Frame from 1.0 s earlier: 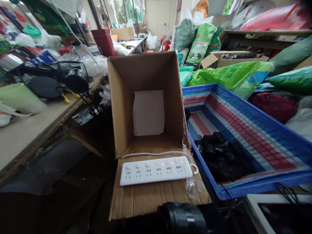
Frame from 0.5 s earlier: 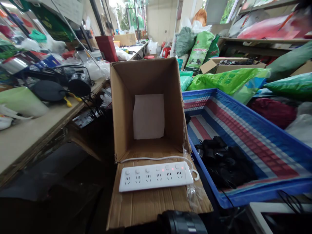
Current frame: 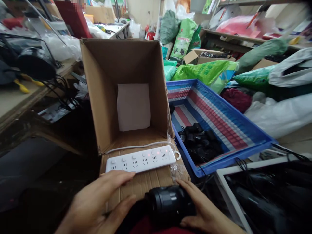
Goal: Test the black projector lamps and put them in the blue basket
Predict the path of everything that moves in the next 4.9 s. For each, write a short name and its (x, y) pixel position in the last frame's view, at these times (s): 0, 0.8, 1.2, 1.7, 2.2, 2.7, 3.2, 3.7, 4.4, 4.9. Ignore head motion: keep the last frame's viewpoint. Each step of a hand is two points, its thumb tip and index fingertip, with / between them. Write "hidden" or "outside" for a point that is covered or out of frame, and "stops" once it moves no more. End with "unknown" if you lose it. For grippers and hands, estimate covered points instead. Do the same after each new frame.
black projector lamp: (170, 204) (182, 172) (178, 150) (172, 155) (159, 140) (136, 135) (147, 138) (148, 143) stops
right hand: (183, 223)/(177, 178) (190, 183)/(187, 159) (181, 155)/(189, 142) (229, 172)/(223, 153) (193, 152)/(190, 149) (163, 153)/(160, 156) (163, 156)/(162, 158) (162, 156)/(162, 157) (162, 156)/(162, 157) (169, 155)/(171, 138)

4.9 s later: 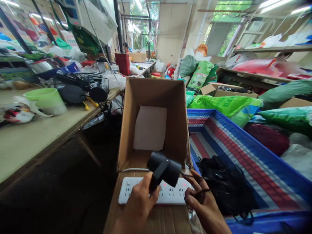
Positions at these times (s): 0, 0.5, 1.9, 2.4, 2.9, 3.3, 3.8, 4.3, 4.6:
black projector lamp: (164, 169) (194, 197) (199, 167) (199, 169) hidden hidden hidden hidden hidden
black projector lamp: hidden hidden hidden hidden (231, 168) (223, 212) (199, 205) (192, 194) (182, 176)
left hand: (157, 185)/(156, 175) (184, 211)/(180, 181) unknown
right hand: (191, 191)/(192, 170) (215, 224)/(199, 188) (207, 159)/(206, 160) unknown

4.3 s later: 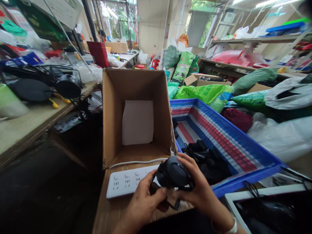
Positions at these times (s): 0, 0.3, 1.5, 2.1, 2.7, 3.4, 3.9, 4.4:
black projector lamp: (174, 174) (165, 160) (147, 152) (152, 153) (151, 154) (150, 155) (153, 157) (161, 161)
left hand: (167, 187)/(161, 169) (159, 176)/(154, 160) (138, 162)/(134, 147) (144, 166)/(139, 148) (143, 170)/(139, 152) (144, 170)/(139, 151) (147, 174)/(144, 155) (159, 183)/(166, 167)
right hand: (180, 188)/(182, 157) (198, 197)/(191, 161) (172, 174)/(165, 172) (168, 173)/(166, 172) (166, 172)/(168, 176) (165, 171)/(164, 171) (173, 162)/(172, 163) unknown

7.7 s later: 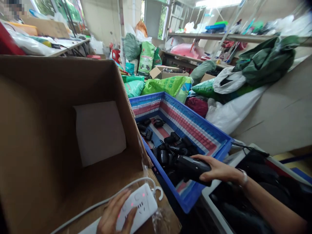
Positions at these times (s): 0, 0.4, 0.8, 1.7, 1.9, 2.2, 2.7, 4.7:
black projector lamp: (193, 169) (183, 231) (171, 230) (148, 195) (123, 190) (105, 201) (106, 204) (117, 209)
right hand: (200, 179)/(189, 160) outside/(182, 196) outside/(173, 200) (170, 200)/(167, 195) (160, 202)/(158, 197) (139, 212)/(136, 209) (141, 211)/(135, 217) (140, 203)/(135, 202)

